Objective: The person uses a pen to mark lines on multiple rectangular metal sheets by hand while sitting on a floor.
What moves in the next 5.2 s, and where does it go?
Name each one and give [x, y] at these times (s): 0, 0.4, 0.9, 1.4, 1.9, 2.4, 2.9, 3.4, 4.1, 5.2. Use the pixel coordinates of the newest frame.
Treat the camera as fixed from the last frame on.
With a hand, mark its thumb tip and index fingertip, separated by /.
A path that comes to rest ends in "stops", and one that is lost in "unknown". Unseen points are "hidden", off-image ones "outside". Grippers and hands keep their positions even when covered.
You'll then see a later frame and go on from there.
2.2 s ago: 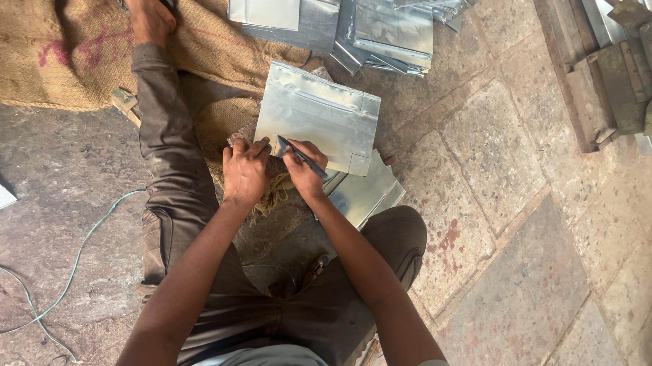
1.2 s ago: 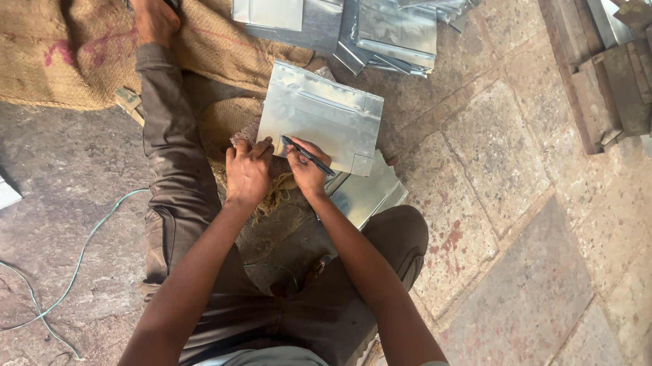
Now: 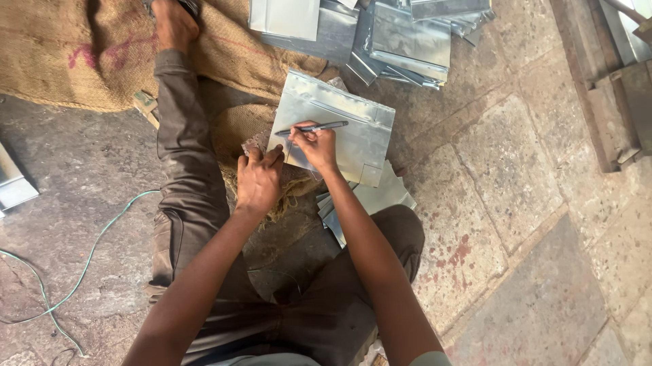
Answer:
black pen: [312, 128] [307, 127] [306, 130] [322, 130] [310, 129] [306, 129] [393, 154] [379, 165] [395, 114] [307, 171]
rectangular metal sheet: [332, 128] [333, 127] [334, 128] [335, 126] [334, 126] [333, 126] [332, 128] [324, 132] [310, 110] [326, 112]
small square metal template: [277, 146] [277, 147] [278, 146] [281, 147] [279, 146] [278, 146] [276, 150] [275, 167] [337, 198] [282, 152]
left hand: [270, 170]/[280, 154] [274, 170]/[282, 155] [274, 172]/[281, 154] [277, 171]/[282, 154] [275, 168]/[281, 154] [276, 169]/[280, 153] [281, 161]/[276, 156] [273, 172]/[266, 168] [332, 193]/[328, 191] [272, 157]/[264, 147]
right hand: [293, 132]/[292, 128] [289, 133]/[289, 130] [288, 135]/[286, 131] [305, 138]/[303, 134] [291, 135]/[289, 131] [289, 137]/[288, 131] [387, 140]/[394, 128] [363, 160]/[378, 159] [386, 99]/[380, 98] [288, 167]/[301, 164]

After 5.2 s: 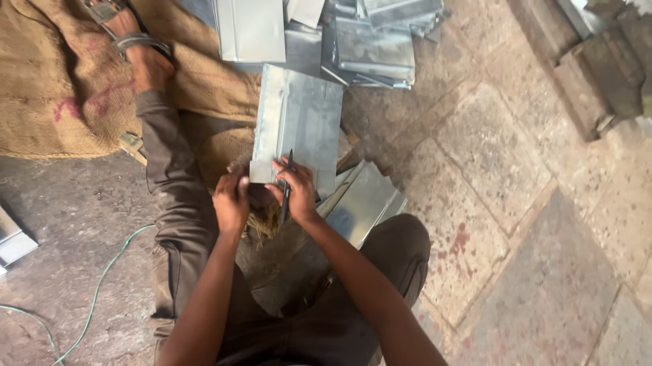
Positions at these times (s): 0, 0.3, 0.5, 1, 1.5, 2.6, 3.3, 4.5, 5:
left hand: [251, 178]/[243, 170] [255, 188]/[247, 171] [255, 187]/[248, 171] [253, 187]/[249, 173] [255, 186]/[249, 167] [262, 186]/[251, 165] stops
right hand: [268, 186]/[280, 181] [264, 189]/[278, 186] [264, 188]/[279, 185] [264, 190]/[276, 179] [268, 189]/[280, 183] [285, 176]/[286, 162] [268, 186]/[276, 169] [278, 179]/[279, 164] [280, 175]/[282, 172]

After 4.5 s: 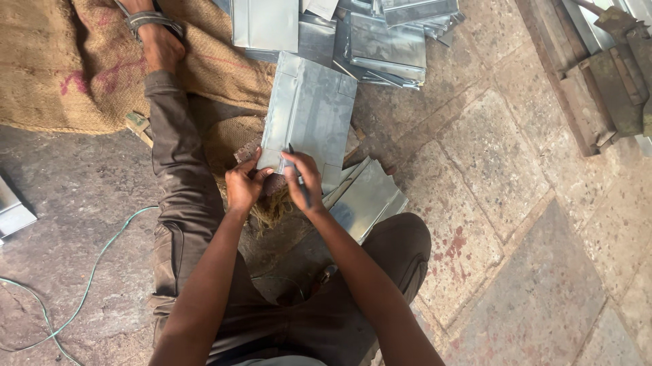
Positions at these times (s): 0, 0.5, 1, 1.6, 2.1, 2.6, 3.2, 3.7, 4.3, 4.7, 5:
black pen: [298, 175] [304, 175] [303, 173] [307, 177] [303, 171] [318, 173] [290, 131] [301, 130] [290, 132] [296, 133] [307, 136]
right hand: [285, 167]/[287, 153] [286, 164]/[289, 160] [284, 164]/[287, 161] [289, 167]/[290, 159] [286, 162]/[287, 153] [285, 166]/[284, 165] [272, 142]/[270, 138] [282, 144]/[281, 141] [271, 143]/[269, 138] [279, 145]/[276, 141] [288, 147]/[287, 143]

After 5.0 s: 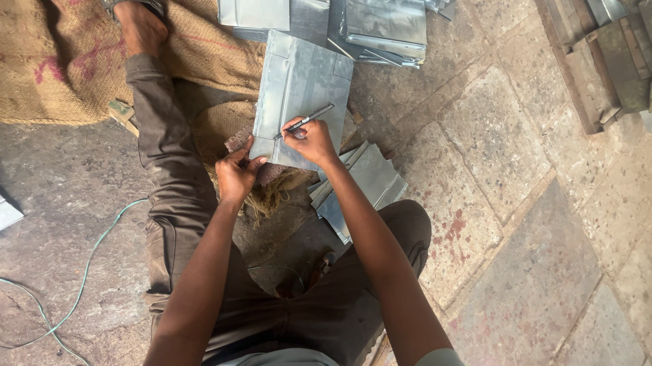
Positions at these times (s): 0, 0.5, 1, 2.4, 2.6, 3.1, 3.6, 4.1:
black pen: [304, 122] [337, 119] [332, 151] hidden [524, 252] [441, 197] [333, 177] [322, 166]
rectangular metal sheet: [303, 101] [300, 103] [290, 104] [431, 245] stops
small square metal template: [262, 149] [261, 148] [203, 139] hidden hidden hidden hidden [299, 154]
rectangular metal sheet: [367, 187] [367, 187] [367, 187] [368, 203] [382, 199] [361, 155] [294, 118] [290, 114]
left hand: [267, 160]/[250, 136] [257, 157]/[247, 141] [198, 146]/[195, 144] [340, 207]/[329, 205] [360, 205]/[359, 202] [309, 155]/[312, 154] [258, 139]/[250, 136] [297, 169]/[292, 137]
right hand: [284, 134]/[283, 131] [326, 118]/[326, 113] [316, 150]/[333, 151] [470, 262]/[473, 268] [512, 232]/[518, 243] [431, 181]/[440, 184] [321, 164]/[335, 161] [301, 165]/[312, 151]

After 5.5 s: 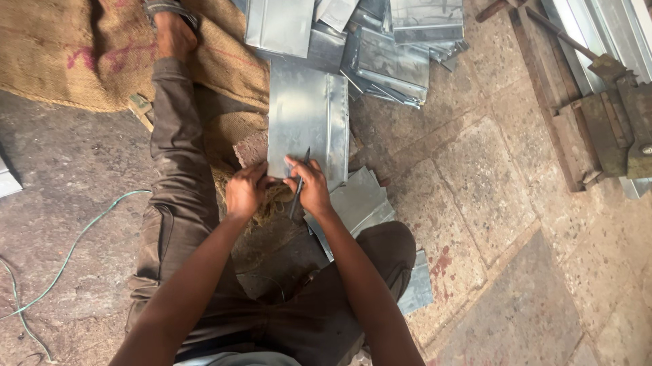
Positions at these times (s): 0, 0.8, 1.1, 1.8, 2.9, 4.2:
black pen: [300, 184] [300, 182] [300, 182] [300, 181] [301, 141] [317, 142]
left hand: [273, 178]/[265, 163] [270, 178]/[264, 163] [270, 177]/[264, 163] [273, 178]/[265, 163] [275, 194]/[275, 169] [276, 194]/[275, 170]
right hand: [284, 182]/[286, 157] [283, 181]/[283, 156] [284, 180]/[283, 156] [283, 181]/[282, 155] [282, 150]/[280, 145] [297, 152]/[296, 148]

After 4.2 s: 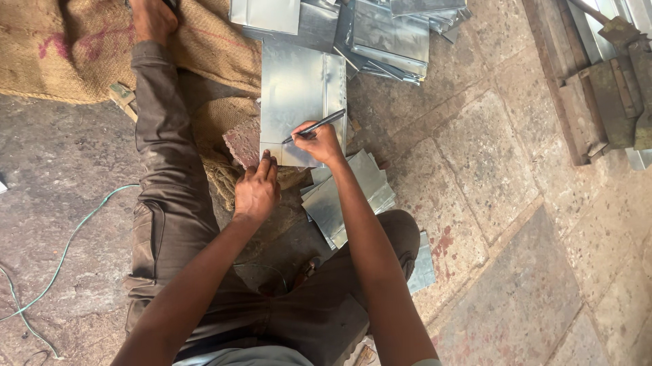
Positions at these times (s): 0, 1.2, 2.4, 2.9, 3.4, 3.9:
black pen: [314, 127] [305, 169] [337, 185] [326, 184] [330, 181] [331, 180]
small square metal template: [271, 155] [269, 153] [311, 161] stops
rectangular metal sheet: [304, 106] [301, 104] [288, 101] [291, 100] stops
left hand: [273, 183]/[272, 158] [269, 183]/[270, 157] [301, 176]/[309, 168] [307, 172]/[311, 164] [305, 166]/[307, 148] [304, 167]/[307, 150]
right hand: [294, 139]/[292, 135] [291, 162]/[291, 152] [334, 168]/[337, 157] [315, 172]/[324, 163] stops

